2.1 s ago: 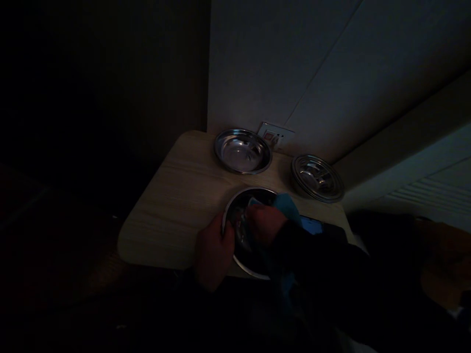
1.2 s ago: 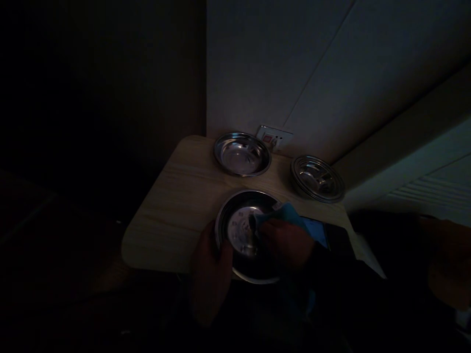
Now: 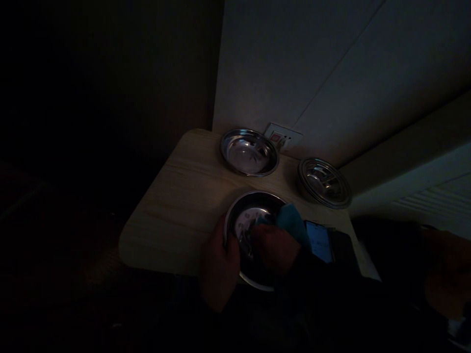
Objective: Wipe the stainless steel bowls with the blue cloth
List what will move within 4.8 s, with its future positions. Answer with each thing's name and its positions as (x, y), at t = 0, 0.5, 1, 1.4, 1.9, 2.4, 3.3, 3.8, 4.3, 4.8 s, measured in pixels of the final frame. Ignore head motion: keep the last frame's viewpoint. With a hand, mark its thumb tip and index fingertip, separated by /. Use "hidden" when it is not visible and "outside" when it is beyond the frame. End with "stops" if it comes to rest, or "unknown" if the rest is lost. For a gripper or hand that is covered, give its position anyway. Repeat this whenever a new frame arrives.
blue cloth: (290, 224) (288, 209) (292, 223) (290, 211) (291, 223) (291, 217) (293, 207) (298, 236) (314, 279) (328, 298)
stainless steel bowl: (258, 239) (259, 236) (262, 241) (263, 238) (263, 242) (262, 237) (257, 238) (260, 237) (280, 235) (280, 235)
left hand: (230, 231)/(231, 213) (234, 234)/(233, 212) (234, 236)/(232, 214) (235, 236)/(233, 213) (233, 236)/(232, 214) (234, 236)/(231, 213) (232, 238)/(227, 216) (235, 239)/(216, 217) (286, 248)/(272, 229) (287, 291)/(271, 263)
right hand: (256, 232)/(251, 232) (257, 225)/(255, 223) (253, 232)/(251, 231) (257, 231)/(253, 228) (253, 235)/(250, 229) (253, 237)/(247, 229) (258, 214)/(254, 212) (313, 222)/(306, 224) (344, 268)/(313, 253) (367, 279)/(352, 273)

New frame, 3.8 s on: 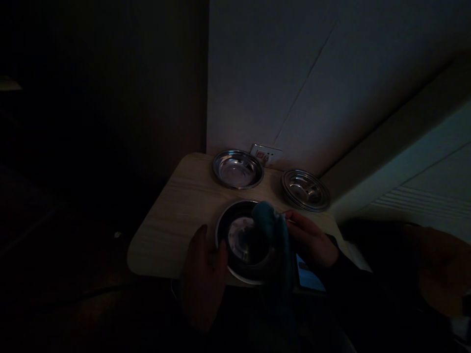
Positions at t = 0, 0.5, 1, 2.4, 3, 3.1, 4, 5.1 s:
blue cloth: (274, 235) (279, 264) (287, 276) (263, 229) (293, 234) (293, 234) (288, 234) (277, 229)
stainless steel bowl: (247, 241) (258, 235) (258, 235) (250, 243) stops
left hand: (223, 242)/(209, 226) (255, 240)/(249, 229) (255, 272)/(248, 256) (220, 220)/(215, 217) (224, 221)/(229, 215) (223, 220)/(228, 215) (222, 226)/(228, 223) (222, 229)/(226, 222)
right hand: (283, 222)/(281, 225) (295, 251)/(281, 246) (310, 256)/(306, 256) (273, 234)/(267, 227) (249, 241)/(245, 240) (248, 242)/(243, 241) (244, 237)/(241, 234) (233, 234)/(232, 229)

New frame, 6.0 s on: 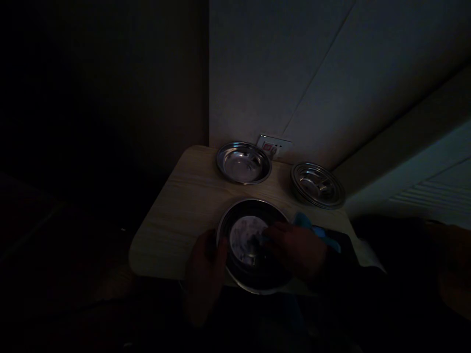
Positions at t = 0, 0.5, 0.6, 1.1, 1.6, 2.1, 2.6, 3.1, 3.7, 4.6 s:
blue cloth: (303, 225) (298, 232) (294, 230) (288, 231) (300, 234) (291, 222) (297, 228) (298, 228) (301, 237) (289, 221)
left hand: (225, 238)/(217, 229) (225, 228)/(229, 221) (225, 228)/(229, 221) (225, 230)/(230, 226) (229, 235)/(229, 220) (228, 235)/(232, 224) (228, 236)/(235, 232) (228, 235)/(233, 230) (228, 228)/(230, 219) (227, 228)/(229, 219)
right hand: (267, 242)/(265, 238) (251, 245)/(245, 241) (247, 240)/(243, 235) (246, 245)/(245, 241) (255, 242)/(251, 237) (250, 233)/(251, 231) (251, 233)/(252, 232) (250, 224)/(251, 223) (259, 255)/(253, 252) (246, 219)/(246, 215)

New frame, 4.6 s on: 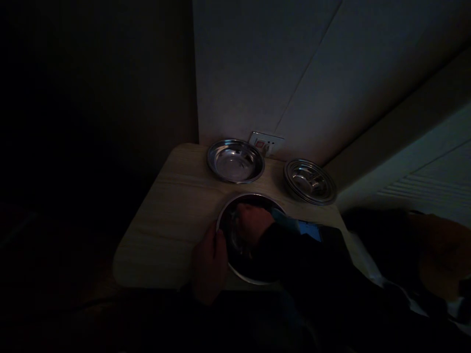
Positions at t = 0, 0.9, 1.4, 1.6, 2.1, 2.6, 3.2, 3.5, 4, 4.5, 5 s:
blue cloth: (283, 220) (277, 230) (294, 244) (285, 258) (347, 348) outside outside (307, 319) (302, 270) (289, 235) (290, 229)
stainless steel bowl: (252, 238) (252, 238) (253, 237) (248, 233) (270, 258) stops
left hand: (220, 231)/(222, 222) (219, 236)/(220, 225) (220, 233)/(220, 224) (218, 232)/(220, 224) outside/(293, 284) outside/(292, 320) outside/(316, 307) (335, 319)/(307, 290) (300, 245)/(278, 233) (251, 213)/(243, 205) unknown
right hand: (240, 220)/(240, 216) (236, 240)/(230, 229) (247, 266)/(246, 258) (276, 237)/(263, 230) (424, 333)/(347, 259) outside/(349, 321) outside/(334, 330) (321, 337)/(302, 299) (330, 245)/(308, 231) (329, 189)/(307, 189) (302, 264)/(284, 227)

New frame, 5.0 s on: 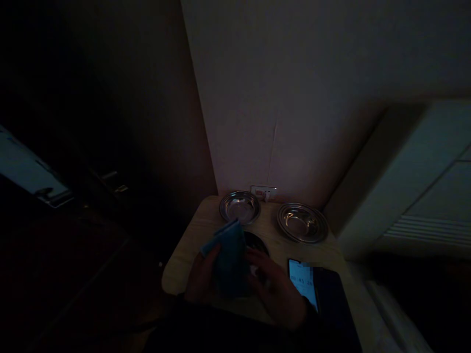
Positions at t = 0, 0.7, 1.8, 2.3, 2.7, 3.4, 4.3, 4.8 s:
blue cloth: (254, 257) (258, 253) (257, 258) (259, 256) (256, 259) (243, 250) (215, 250) (249, 245)
stainless steel bowl: (252, 248) (252, 248) (228, 252) (230, 249) (231, 249) (232, 252) (229, 252) (226, 254)
right hand: (248, 275)/(243, 253) (263, 235)/(263, 233) (240, 273)/(235, 259) (236, 253)/(232, 249) (228, 260)/(225, 260) (214, 253)/(211, 253) (217, 246)/(217, 247) (251, 235)/(247, 230)

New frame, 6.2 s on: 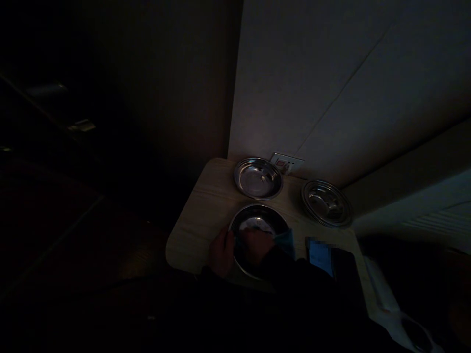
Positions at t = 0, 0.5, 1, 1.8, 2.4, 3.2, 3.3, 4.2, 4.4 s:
blue cloth: (280, 241) (273, 235) (275, 222) (273, 241) (270, 250) (275, 255) (273, 255) (283, 248) (274, 248)
right hand: (243, 243)/(240, 237) (247, 246)/(242, 246) (245, 221)/(242, 219) (240, 243)/(232, 236) (243, 256)/(236, 252) (237, 267)/(236, 260) (237, 267)/(236, 262) (262, 283)/(257, 281) (242, 275)/(239, 276)

